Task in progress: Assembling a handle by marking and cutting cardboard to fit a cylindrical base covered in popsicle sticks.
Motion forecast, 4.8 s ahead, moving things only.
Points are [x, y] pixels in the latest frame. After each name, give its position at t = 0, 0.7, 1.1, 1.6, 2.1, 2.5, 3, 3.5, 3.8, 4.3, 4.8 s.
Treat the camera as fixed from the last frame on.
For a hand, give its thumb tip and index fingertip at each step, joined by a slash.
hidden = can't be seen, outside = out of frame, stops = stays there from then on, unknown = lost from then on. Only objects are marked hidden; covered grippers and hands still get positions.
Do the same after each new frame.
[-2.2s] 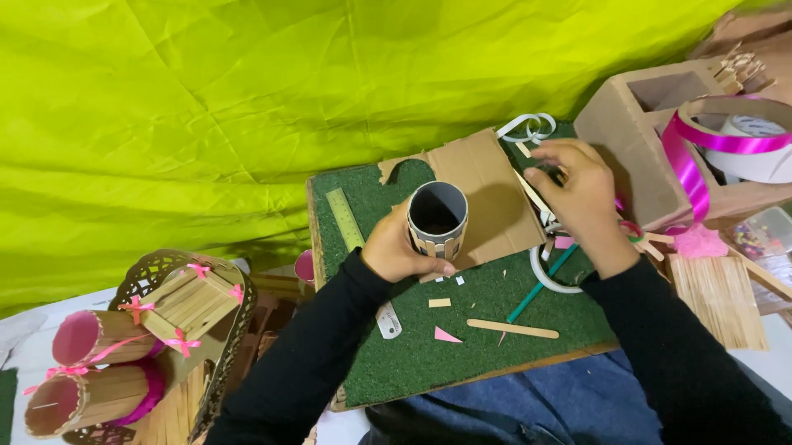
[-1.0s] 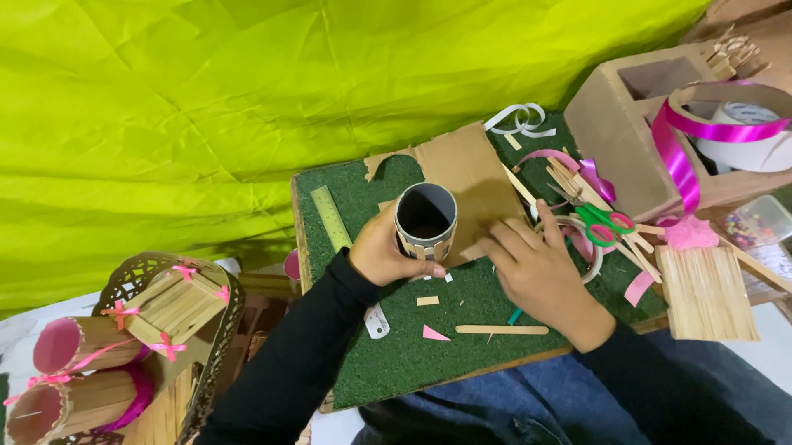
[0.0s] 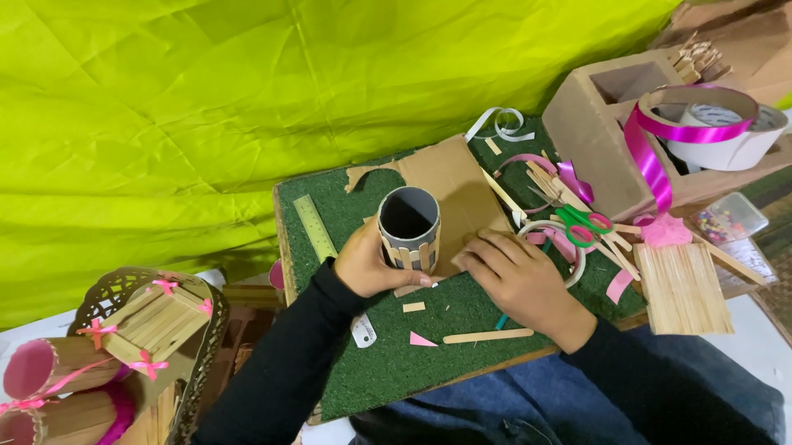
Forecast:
thin white tape roll: [551, 253] [564, 236] [563, 236] [562, 239] [561, 243] stops
left hand: [438, 287]/[419, 218] [428, 289]/[412, 205] [428, 287]/[411, 205] [422, 294]/[405, 200] [427, 288]/[415, 211] stops
right hand: [468, 261]/[463, 253] [546, 256]/[529, 255] [532, 259]/[529, 258] [516, 266]/[516, 257] [562, 243]/[562, 242] [628, 221]/[626, 231] [653, 241]/[638, 244] [654, 257]/[633, 257] [637, 260]/[628, 255] [594, 278]/[579, 271] [557, 306]/[527, 291]

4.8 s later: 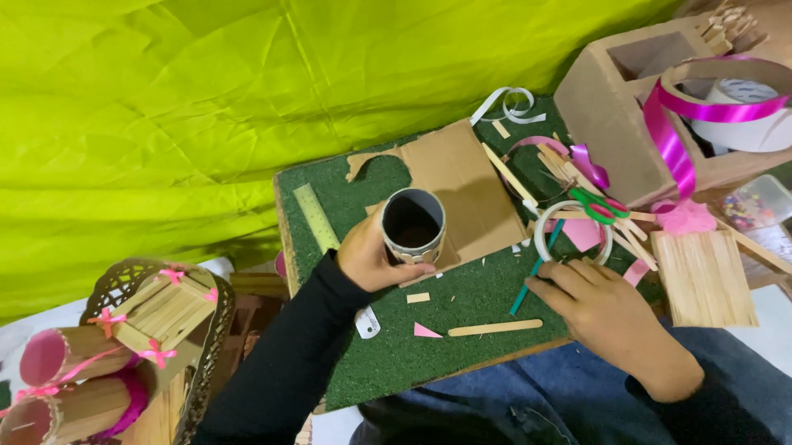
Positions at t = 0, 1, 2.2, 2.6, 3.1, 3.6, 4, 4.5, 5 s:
teal pencil: [537, 266] [567, 238] [503, 245] [495, 276] [490, 245] [490, 197] [461, 151] [414, 143] [383, 153]
right hand: [564, 297]/[533, 281] [538, 234]/[528, 226] [470, 246]/[471, 245] [465, 267]/[466, 272] [461, 251]/[463, 257] [461, 205]/[471, 217] [440, 173]/[452, 191] [402, 161]/[411, 169] [371, 172]/[377, 182]

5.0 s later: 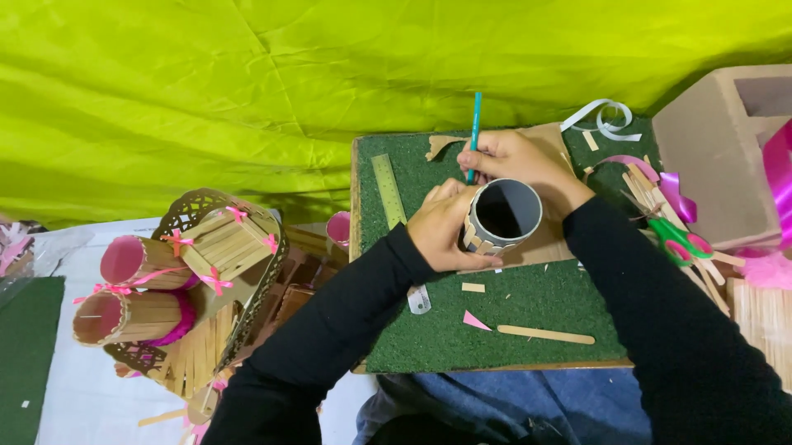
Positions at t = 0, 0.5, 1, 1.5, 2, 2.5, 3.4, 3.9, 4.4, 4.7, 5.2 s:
teal pencil: [474, 141] [463, 147] [542, 165] [569, 284] [525, 333] [474, 326] [612, 155] [444, 148] [435, 158] [455, 137] [518, 142]
right hand: [459, 157]/[461, 168] [449, 176]/[450, 185] [504, 190]/[506, 183] [537, 274]/[538, 264] [507, 315]/[505, 309] [463, 308]/[459, 292] [585, 159]/[577, 160] [447, 178]/[456, 176] [458, 193]/[450, 194] [450, 175]/[456, 184] [504, 167]/[495, 168]

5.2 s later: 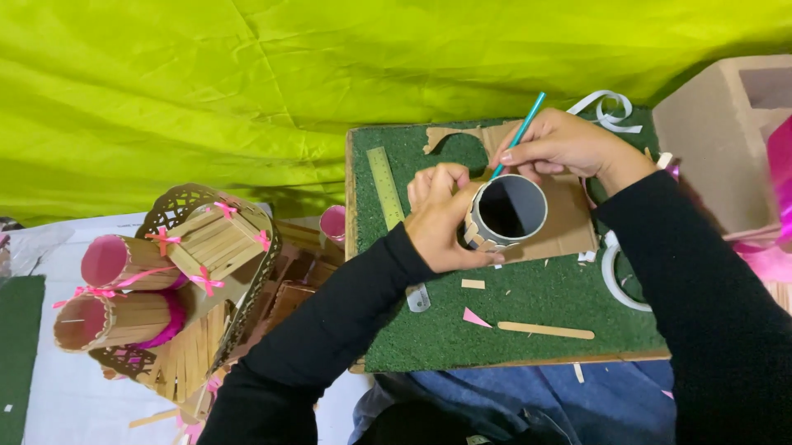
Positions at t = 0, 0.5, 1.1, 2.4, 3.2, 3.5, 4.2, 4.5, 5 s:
stick-covered cylinder: [506, 214] [505, 212] [502, 212] [774, 234] [635, 195] [636, 203] [616, 217] stops
cardboard sheet with round cutout: [548, 198] [548, 198] [548, 198] [514, 200] [488, 204] [462, 207] [587, 120] [600, 110] [587, 88]
teal pencil: [519, 136] [550, 139] [592, 151] outside [675, 228] [684, 246] [494, 295] stops
green and pink scissors: [674, 240] [674, 240] [674, 240] [674, 240] [674, 240] [674, 240] [674, 240] [664, 247] [702, 250]
left hand: [501, 261]/[490, 196] [500, 261]/[490, 194] [502, 264]/[487, 204] [455, 195]/[428, 176] [419, 206]/[442, 191] [387, 214]/[403, 193] [490, 165]/[501, 137] [496, 178]/[510, 137] [493, 190]/[446, 127]
right hand: [504, 162]/[494, 163] [530, 171]/[518, 166] [560, 173]/[544, 166] [721, 261]/outside [634, 230]/[634, 232] [654, 242]/[641, 247] [643, 300]/[637, 298] [673, 263]/[672, 241] [720, 275]/[725, 240]

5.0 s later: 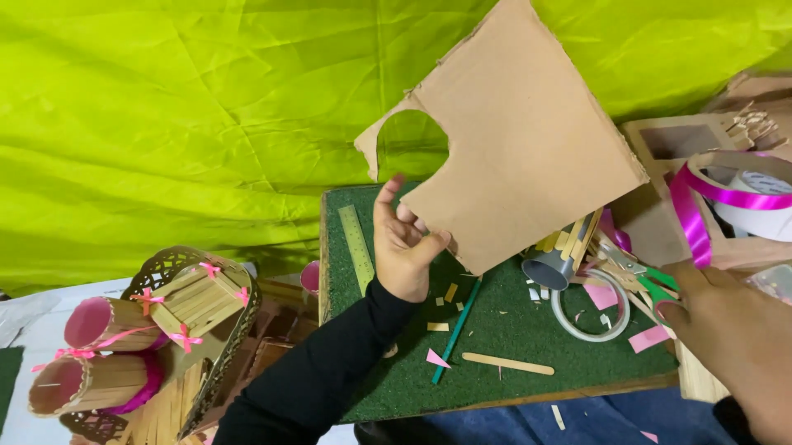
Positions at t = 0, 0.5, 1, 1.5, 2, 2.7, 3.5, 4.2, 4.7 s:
cardboard sheet with round cutout: [510, 148] [510, 149] [460, 144] [447, 148] [447, 152] [460, 160] [473, 167] [490, 173] [508, 179]
green and pink scissors: [648, 281] [743, 315] [562, 247] [512, 307] [510, 307] [514, 308] [516, 311] [533, 312] [549, 314]
left hand: [447, 234]/[404, 183] [460, 252]/[438, 185] [469, 239]/[453, 198] [465, 245]/[465, 224] [467, 246]/[462, 224] [478, 257]/[478, 243] [486, 265]/[487, 254] [495, 275]/[497, 251] [503, 285]/[506, 262]
right hand: [668, 303]/[668, 270] [676, 322]/[702, 302] [501, 261]/[547, 217] [495, 347]/[484, 289] [479, 331]/[485, 305] [482, 336]/[491, 303] [483, 332]/[489, 295] [501, 340]/[517, 332] [522, 350]/[540, 333]

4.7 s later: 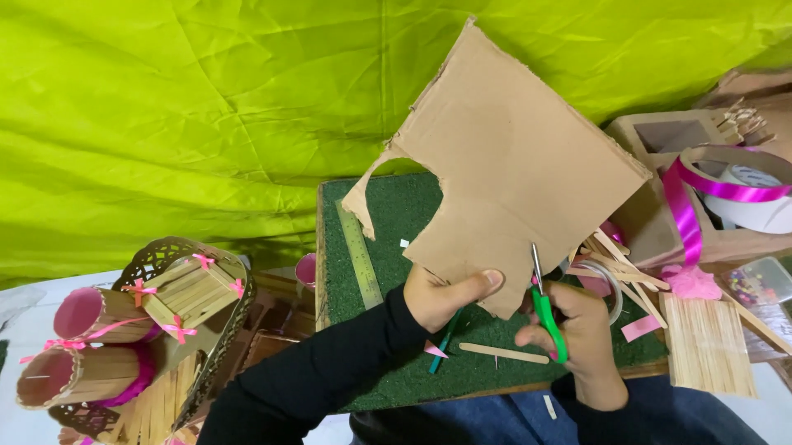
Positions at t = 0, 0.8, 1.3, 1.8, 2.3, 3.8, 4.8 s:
cardboard sheet with round cutout: [504, 171] [528, 186] [527, 190] [531, 194] [533, 196] [517, 185] [517, 194]
green and pink scissors: [542, 304] [558, 303] [539, 302] [539, 305] [542, 303] [559, 298] [554, 299]
left hand: [497, 274]/[501, 253] [512, 286]/[511, 265] [514, 273]/[501, 247] [515, 273]/[502, 243] [512, 272]/[503, 241] [494, 261]/[490, 220] [500, 277]/[502, 244]
right hand: [516, 339]/[532, 323] [552, 360]/[540, 327] [514, 339]/[525, 318] [516, 354]/[524, 325] [516, 349]/[534, 339] [552, 335]/[548, 314] [535, 349]/[562, 319]

